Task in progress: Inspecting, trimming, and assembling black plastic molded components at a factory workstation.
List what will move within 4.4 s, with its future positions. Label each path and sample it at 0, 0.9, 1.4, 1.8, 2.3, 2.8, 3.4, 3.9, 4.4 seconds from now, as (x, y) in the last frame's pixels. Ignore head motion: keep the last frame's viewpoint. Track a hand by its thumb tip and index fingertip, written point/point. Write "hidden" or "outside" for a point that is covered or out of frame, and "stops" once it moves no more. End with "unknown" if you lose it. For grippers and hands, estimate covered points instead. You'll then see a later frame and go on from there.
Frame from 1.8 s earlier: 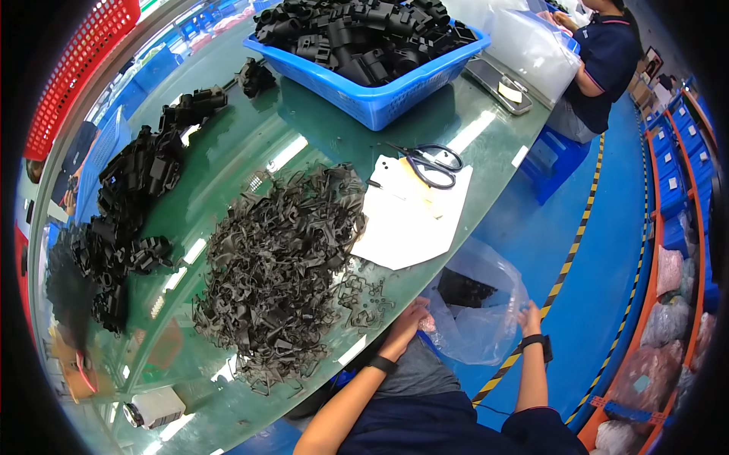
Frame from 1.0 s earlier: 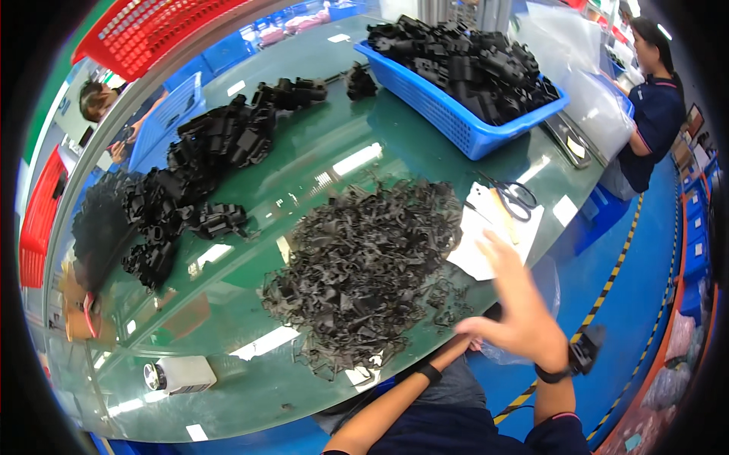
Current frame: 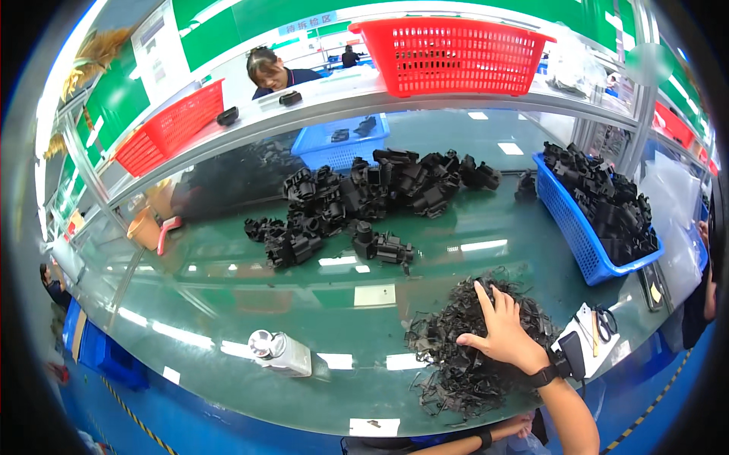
large clump of black plastic trimmings: (478, 341) (488, 359) (489, 357) (483, 364) (526, 311) (646, 240) (644, 368) (540, 421) (541, 426)
right hand: (456, 343)/(481, 285) (475, 362)/(472, 329) (461, 386)/(475, 335) (466, 386)/(463, 359) (532, 286)/(534, 275) (680, 234)/(668, 208) (669, 358)/(666, 349) (557, 411)/(561, 412) (564, 419)/(569, 405)

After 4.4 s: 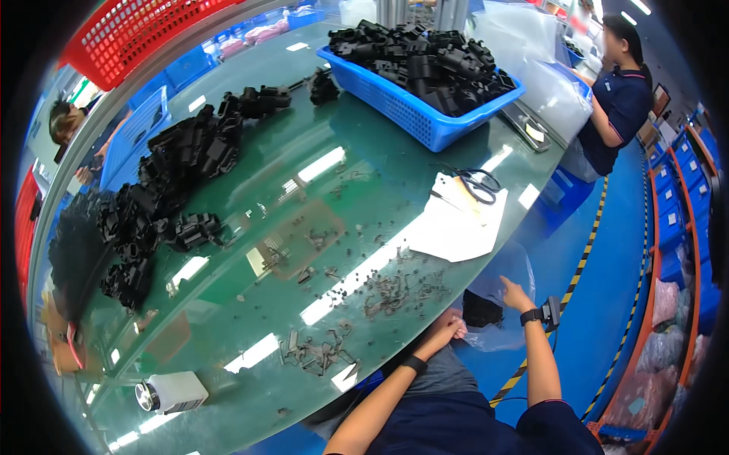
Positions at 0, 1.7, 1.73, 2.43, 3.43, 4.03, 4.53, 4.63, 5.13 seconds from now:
clear plastic bag: (497, 305) (520, 293) (520, 292) (516, 282) (511, 281) (493, 314) stops
small bunch of black plastic trimmings: (317, 351) (314, 362) (314, 361) (306, 361) (286, 261) (324, 231) (382, 286) (391, 289) (404, 282)
left hand: (461, 318)/(464, 331) (468, 312)/(472, 320) (468, 312)/(471, 320) (469, 309)/(474, 316) (466, 308)/(470, 316) stops
right hand: (503, 290)/(500, 274) (324, 364)/(311, 353) (324, 364)/(314, 353) (311, 358)/(300, 350) (289, 264)/(287, 255) (322, 237)/(322, 227) (391, 290)/(382, 276) (400, 301)/(389, 280) (416, 279)/(404, 274)

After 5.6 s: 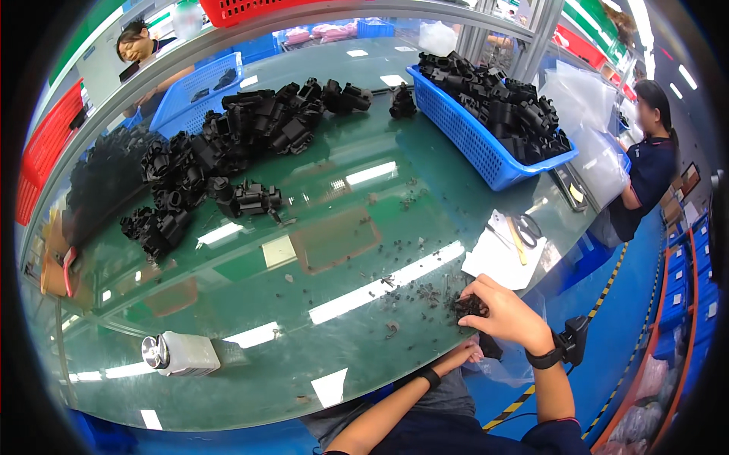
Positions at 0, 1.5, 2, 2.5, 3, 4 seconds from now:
clear plastic bag: (507, 358) (499, 365) (511, 351) (510, 354) (510, 347) (513, 341)
thin black plastic strip: hidden (460, 301) (495, 304) (493, 320) hidden hidden
right hand: (466, 316)/(469, 298) (460, 309)/(465, 298) (504, 313)/(510, 310) (500, 323)/(505, 318) (518, 327)/(520, 322) (529, 339)/(526, 334)

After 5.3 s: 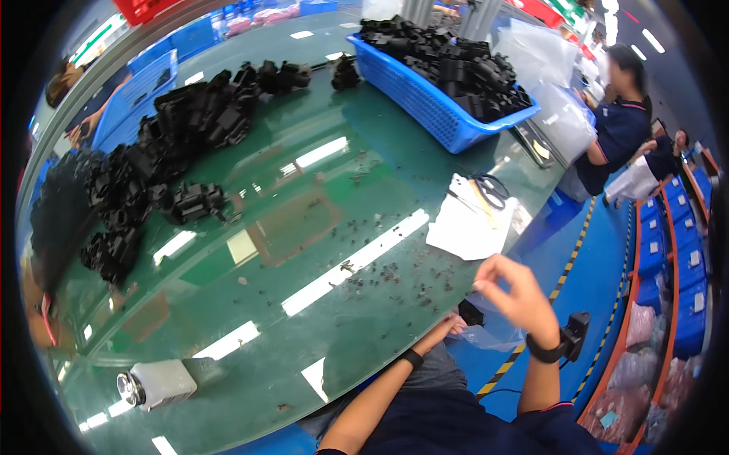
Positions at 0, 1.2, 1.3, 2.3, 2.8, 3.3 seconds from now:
clear plastic bag: (492, 323) (473, 300) (473, 299) (468, 311) (475, 312) (504, 266)
left hand: (458, 318)/(460, 316) (461, 308)/(465, 307) (461, 308)/(465, 306) (453, 304)/(459, 305) (450, 303)/(457, 304) (448, 300)/(455, 299)
right hand: (475, 291)/(477, 285) (454, 324)/(451, 324) (453, 325)/(451, 325) (463, 313)/(459, 313) (485, 306)/(480, 306) (564, 229)/(559, 228)

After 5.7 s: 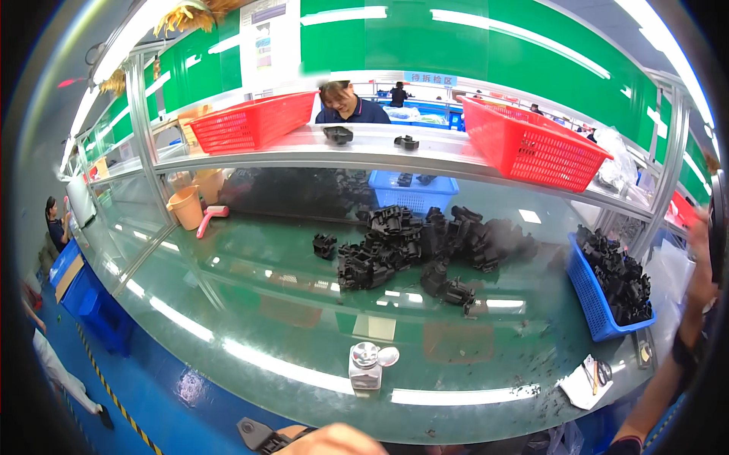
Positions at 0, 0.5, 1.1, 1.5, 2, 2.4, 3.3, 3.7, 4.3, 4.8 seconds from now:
black molded plastic housing: hidden (452, 218) (449, 257) (460, 275) hidden hidden (437, 287) stops
black molded plastic housing: hidden hidden hidden hidden (374, 268) (394, 294) (401, 282) stops
black molded plastic housing: hidden hidden hidden hidden hidden hidden (433, 266) (485, 334) (499, 360) (491, 363)
left hand: outside (481, 405)/(476, 399) (472, 399)/(467, 393) (473, 397)/(467, 392) (477, 405)/(472, 399) (474, 399)/(469, 393) (473, 403)/(472, 395) (477, 394)/(472, 352) (498, 353)/(503, 351) (482, 350)/(496, 353)
right hand: (651, 222)/(652, 198) (430, 240)/(432, 214) (434, 267)/(445, 252) (458, 281)/(469, 267) (374, 275)/(372, 243) (400, 308)/(386, 287) (433, 276)/(425, 255) (482, 354)/(485, 320) (578, 367)/(583, 354) (601, 383)/(608, 381)

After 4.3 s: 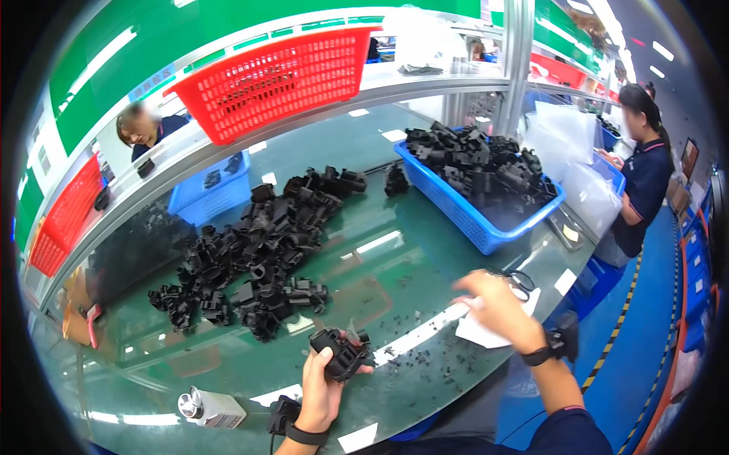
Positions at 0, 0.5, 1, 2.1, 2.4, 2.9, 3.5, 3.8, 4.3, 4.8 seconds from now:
black molded plastic housing: (339, 353) (340, 354) (335, 348) (313, 337) (322, 345) (333, 351) (312, 347) (312, 348) (303, 351) (311, 354)
wooden-handled trimming knife: (513, 300) (513, 300) (509, 292) (336, 318) (336, 336) (340, 336) (333, 336) (347, 344) (347, 347) (365, 343)
left hand: (329, 349)/(344, 337) (318, 346)/(342, 339) (294, 343)/(335, 328) (271, 340)/(309, 320) (288, 340)/(324, 325) (311, 342)/(329, 332) (333, 356)/(313, 328) (333, 358)/(311, 330) (330, 356)/(303, 331) (330, 361)/(310, 336)
right hand: (465, 307)/(464, 290) (522, 292)/(529, 287) (520, 296)/(524, 289) (391, 300)/(358, 302) (347, 331)/(340, 321) (336, 342)/(335, 326) (393, 331)/(343, 322) (345, 348)/(333, 332) (342, 352)/(341, 344) (356, 325)/(356, 319)

